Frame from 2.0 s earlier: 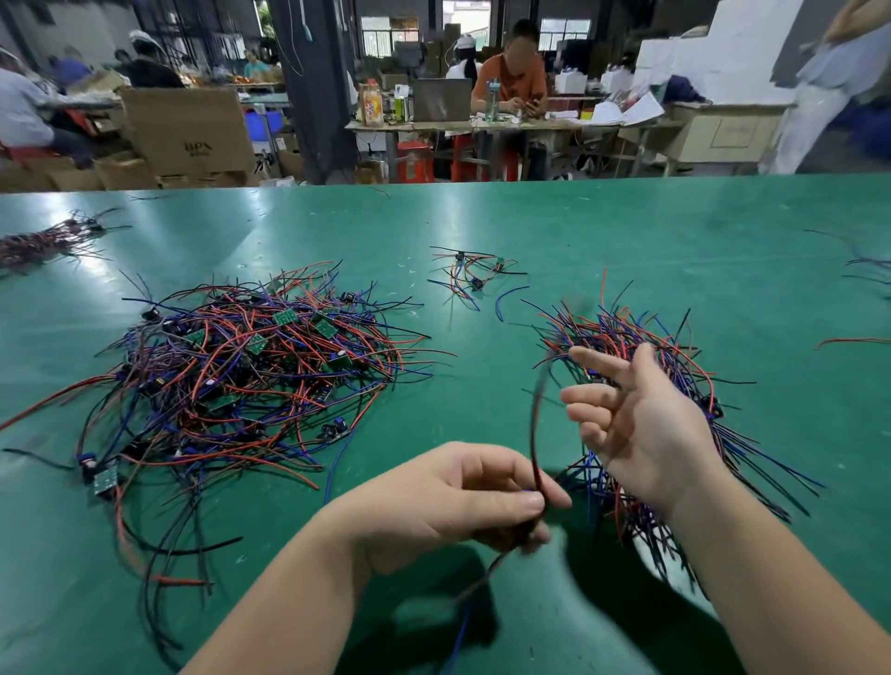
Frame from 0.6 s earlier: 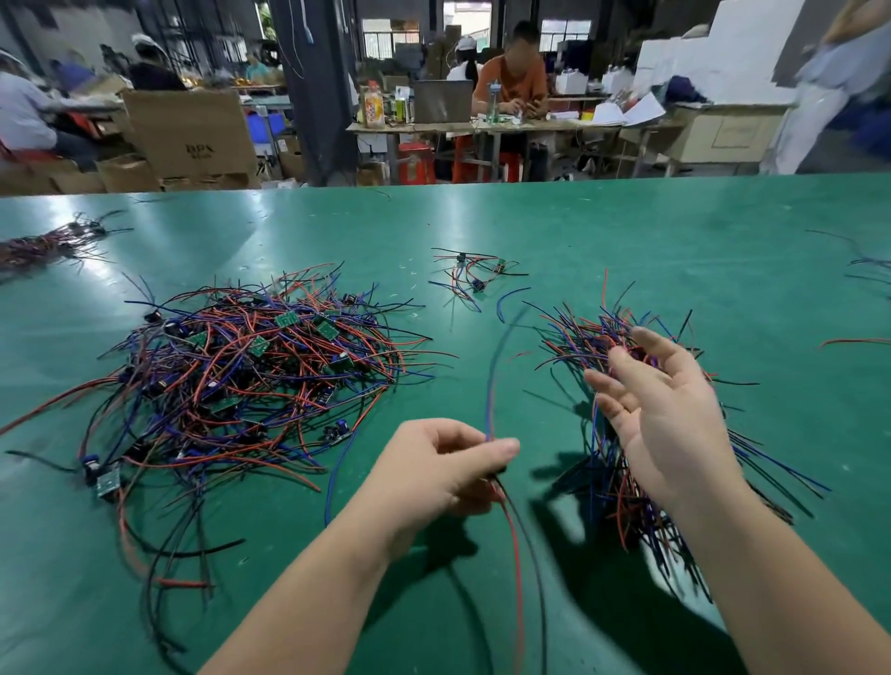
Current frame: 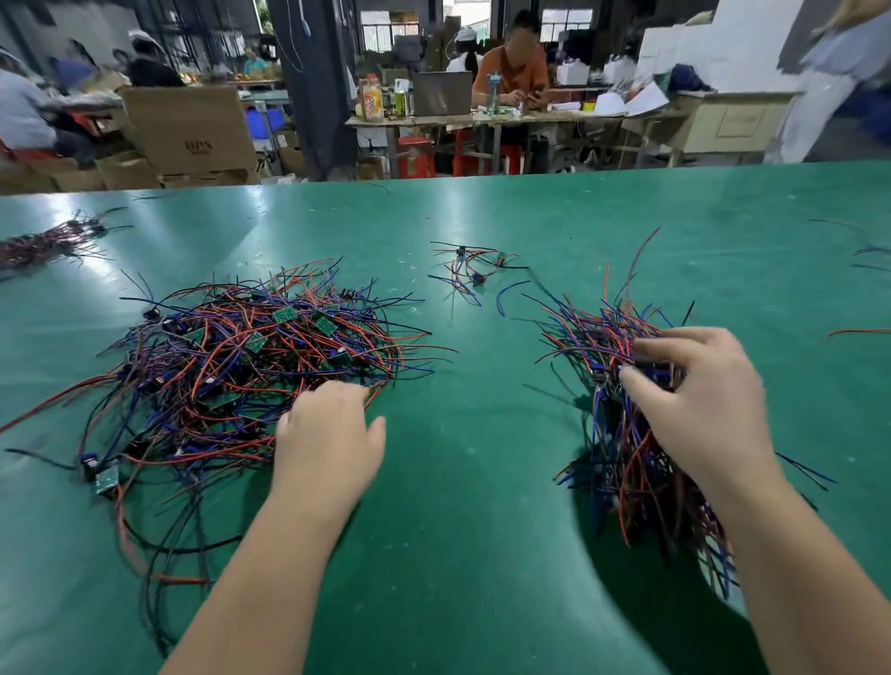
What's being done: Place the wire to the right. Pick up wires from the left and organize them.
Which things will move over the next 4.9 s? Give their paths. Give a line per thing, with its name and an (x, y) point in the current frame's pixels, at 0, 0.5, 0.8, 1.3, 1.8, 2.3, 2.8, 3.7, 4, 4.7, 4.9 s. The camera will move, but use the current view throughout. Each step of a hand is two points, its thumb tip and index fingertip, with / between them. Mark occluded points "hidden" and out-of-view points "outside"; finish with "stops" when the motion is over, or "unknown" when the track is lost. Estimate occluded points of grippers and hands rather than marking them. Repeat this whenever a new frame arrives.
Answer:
small circuit board with red, blue and black wires: hidden (401, 382) (494, 430) (517, 447) (528, 511) (475, 403) (527, 407) (548, 527) (533, 492) (499, 434) (514, 413)
left hand: (380, 408)/(367, 388) (423, 372)/(425, 370) (543, 454)/(506, 377) (531, 452)/(533, 442) (541, 542)/(546, 516) (500, 435)/(467, 400) (539, 451)/(516, 413) (568, 536)/(573, 532) (546, 484)/(548, 485) (500, 427)/(489, 419) (489, 411)/(489, 425)
right hand: (625, 368)/(629, 340) (525, 410)/(510, 405) (514, 420)/(506, 417) (511, 427)/(519, 427) (611, 339)/(608, 344) (508, 486)/(486, 424) (541, 386)/(513, 400) (591, 356)/(577, 362) (684, 333)/(669, 319) (477, 461)/(485, 376) (498, 428)/(502, 361)

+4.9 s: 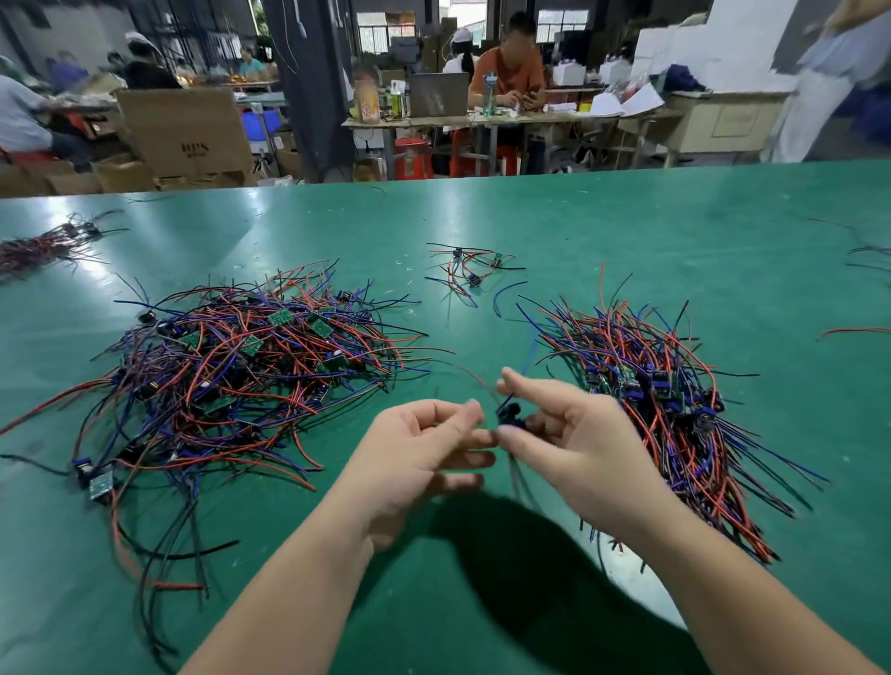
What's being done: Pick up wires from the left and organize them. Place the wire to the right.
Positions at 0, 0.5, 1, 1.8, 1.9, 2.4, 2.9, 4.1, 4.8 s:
small circuit board with red, blue and black wires: (510, 415) (637, 388) hidden hidden hidden hidden hidden hidden hidden
small circuit board with red, blue and black wires: hidden hidden (354, 369) (500, 424) (505, 424) (518, 449) (566, 527) (439, 388) (524, 408)
left hand: (484, 413)/(484, 427) (350, 420)/(345, 406) (370, 361)/(375, 350) (514, 421)/(518, 420) (504, 410)/(521, 430) (535, 462)/(522, 461) (566, 539)/(581, 505) (476, 394)/(441, 388) (523, 420)/(522, 406)
right hand: (494, 430)/(497, 363) (616, 394)/(629, 337) (580, 382)/(572, 347) (538, 390)/(519, 393) (540, 390)/(520, 388) (512, 432)/(501, 420) (595, 355)/(591, 347) (511, 446)/(483, 408) (534, 396)/(520, 397)

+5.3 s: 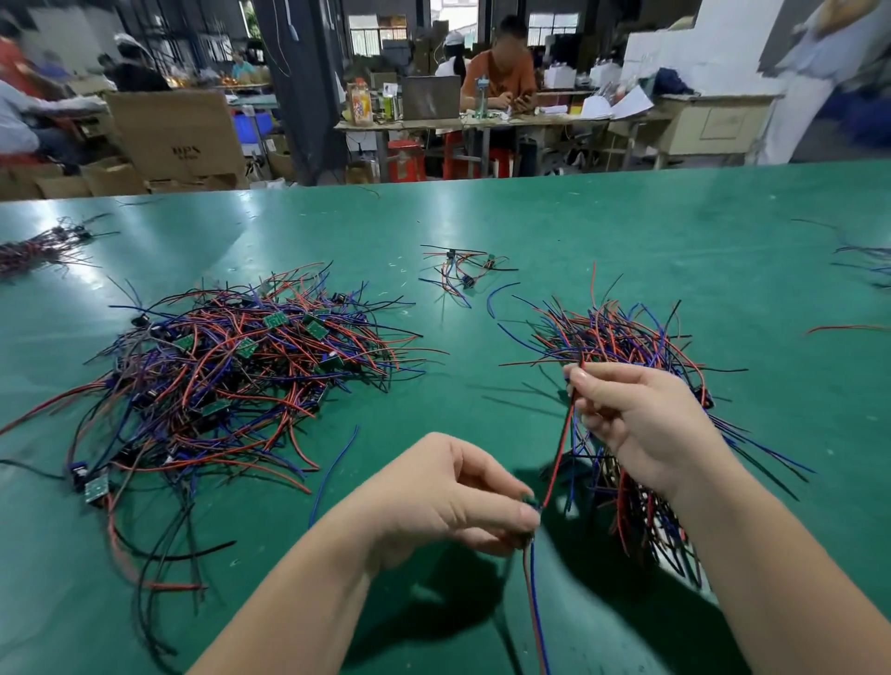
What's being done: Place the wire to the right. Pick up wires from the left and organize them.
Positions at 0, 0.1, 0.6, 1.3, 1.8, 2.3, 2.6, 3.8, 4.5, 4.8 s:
small circuit board with red, blue and black wires: (530, 525) (528, 538) (509, 400) (620, 387) hidden hidden hidden hidden hidden hidden
small circuit board with red, blue and black wires: hidden hidden hidden (329, 401) (504, 405) (505, 420) (503, 430) (500, 543) (481, 403) (531, 421)
left hand: (532, 525)/(527, 507) (530, 552)/(527, 531) (479, 411)/(494, 409) (334, 411)/(340, 406) (489, 433)/(485, 410) (515, 432)/(487, 435) (508, 442)/(495, 424) (509, 560)/(550, 532) (502, 425)/(469, 405) (539, 457)/(527, 425)
right hand: (566, 378)/(564, 373) (587, 359)/(582, 352) (504, 410)/(504, 380) (597, 392)/(612, 341) (507, 391)/(481, 409) (514, 423)/(496, 408) (508, 427)/(506, 422) (562, 372)/(568, 370) (497, 423)/(482, 401) (535, 389)/(522, 378)

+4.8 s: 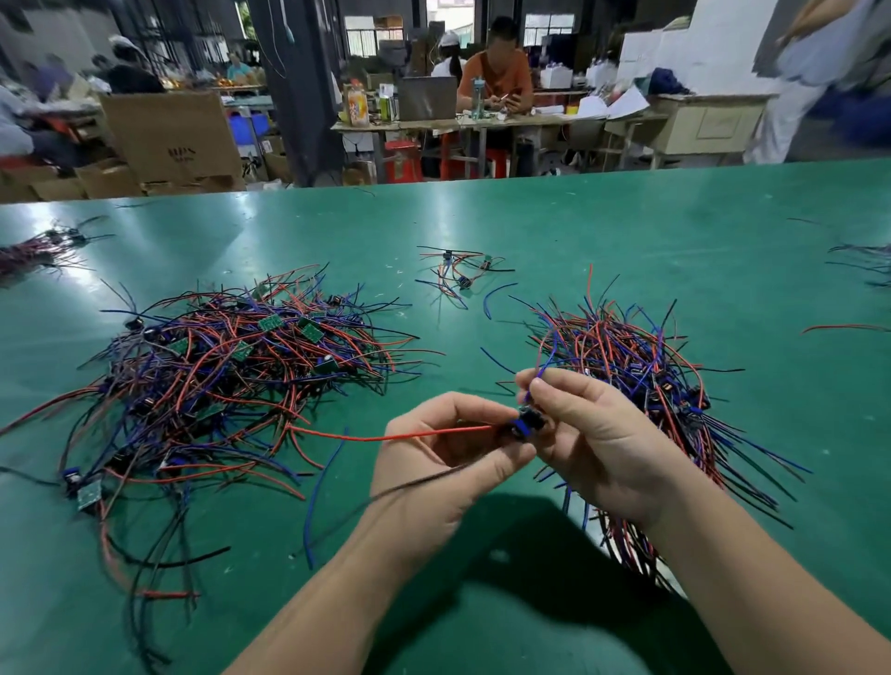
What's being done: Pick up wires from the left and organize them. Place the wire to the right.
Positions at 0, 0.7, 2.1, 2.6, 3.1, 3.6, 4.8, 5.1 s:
small circuit board with red, blue and black wires: (526, 423) (545, 530) (613, 397) hidden hidden hidden hidden hidden
small circuit board with red, blue and black wires: hidden hidden hidden (295, 365) (482, 379) (499, 331) (505, 473) (524, 581)
small circuit board with red, blue and black wires: hidden hidden hidden hidden (459, 441) hidden (395, 421) (395, 421)
left hand: (535, 460)/(522, 427) (559, 541)/(549, 543) (318, 425)/(297, 416) (319, 353)/(316, 323) (547, 516)/(562, 523) (469, 444)/(463, 418) (521, 468)/(516, 455) (545, 582)/(556, 541)
right hand: (531, 391)/(517, 380) (572, 366)/(573, 365) (652, 393)/(610, 392) (585, 374)/(563, 363) (523, 411)/(502, 394) (550, 397)/(530, 362) (503, 442)/(497, 441) (584, 365)/(580, 360)

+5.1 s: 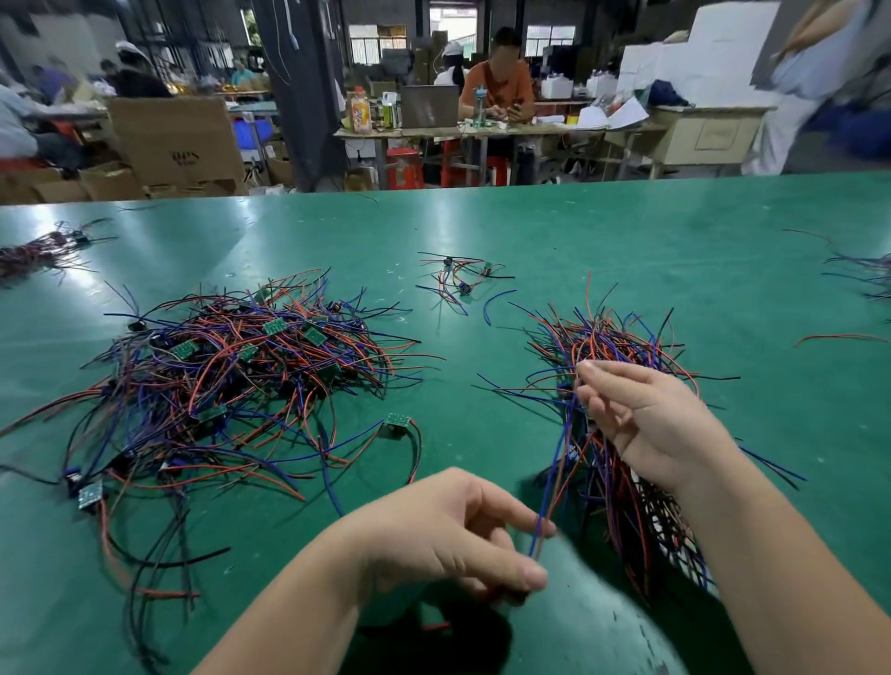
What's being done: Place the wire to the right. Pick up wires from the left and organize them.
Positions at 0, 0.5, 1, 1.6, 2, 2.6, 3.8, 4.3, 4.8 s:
small circuit board with red, blue and black wires: (521, 585) (478, 487) (500, 402) (513, 492) (500, 499) (599, 364) hidden hidden hidden
small circuit board with red, blue and black wires: (397, 426) (397, 426) (397, 426) (397, 426) (397, 426) hidden (502, 456) (501, 490) (501, 494)
left hand: (542, 585)/(553, 545) (487, 466)/(502, 456) (519, 449)/(491, 430) (523, 504)/(522, 494) (517, 508)/(513, 504) (396, 415)/(408, 370) (499, 445)/(528, 465) (519, 468)/(528, 486) (516, 461)/(543, 472)
right hand: (581, 371)/(578, 367) (686, 323)/(679, 316) (514, 408)/(499, 399) (533, 397)/(532, 405) (590, 349)/(564, 356) (584, 378)/(586, 343) (516, 432)/(504, 418) (533, 396)/(531, 391) (576, 356)/(581, 370)

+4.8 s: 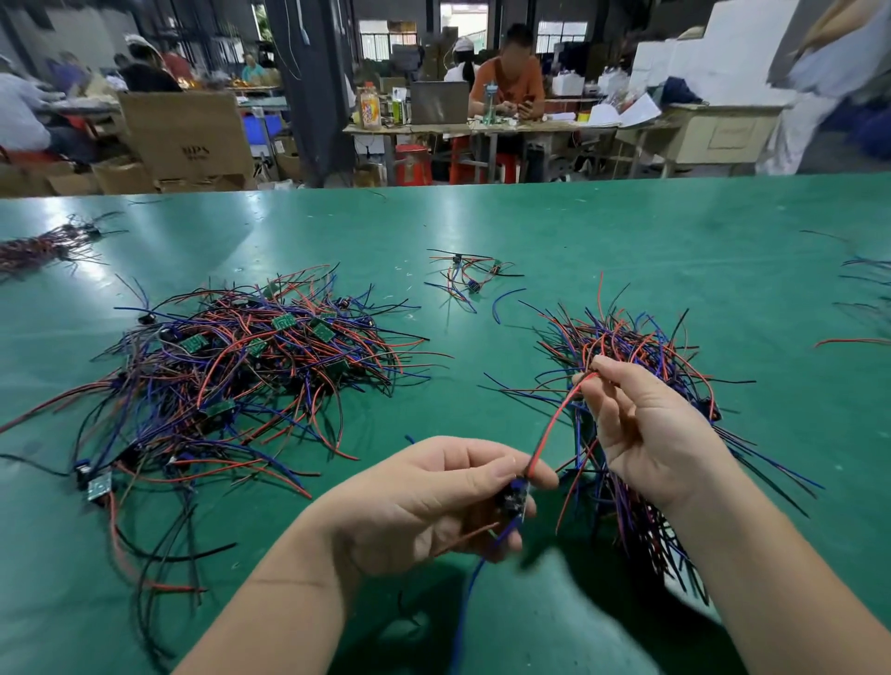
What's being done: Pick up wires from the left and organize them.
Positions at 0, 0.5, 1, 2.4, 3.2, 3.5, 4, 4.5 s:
small circuit board with red, blue and black wires: (514, 497) (476, 396) (540, 423) (541, 545) (501, 452) (610, 362) hidden hidden
small circuit board with red, blue and black wires: hidden hidden hidden hidden hidden hidden (315, 409) (359, 390)
left hand: (531, 464)/(559, 475) (484, 425)/(454, 402) (514, 447)/(527, 420) (547, 554)/(567, 550) (503, 446)/(519, 458) (366, 384)/(369, 358) (315, 402)/(326, 402) (354, 340)/(251, 288)
right hand: (591, 357)/(596, 371) (521, 444)/(489, 411) (541, 401)/(533, 405) (573, 389)/(570, 392) (484, 476)/(477, 435) (592, 369)/(599, 334) (558, 408)/(546, 389) (534, 415)/(514, 393)

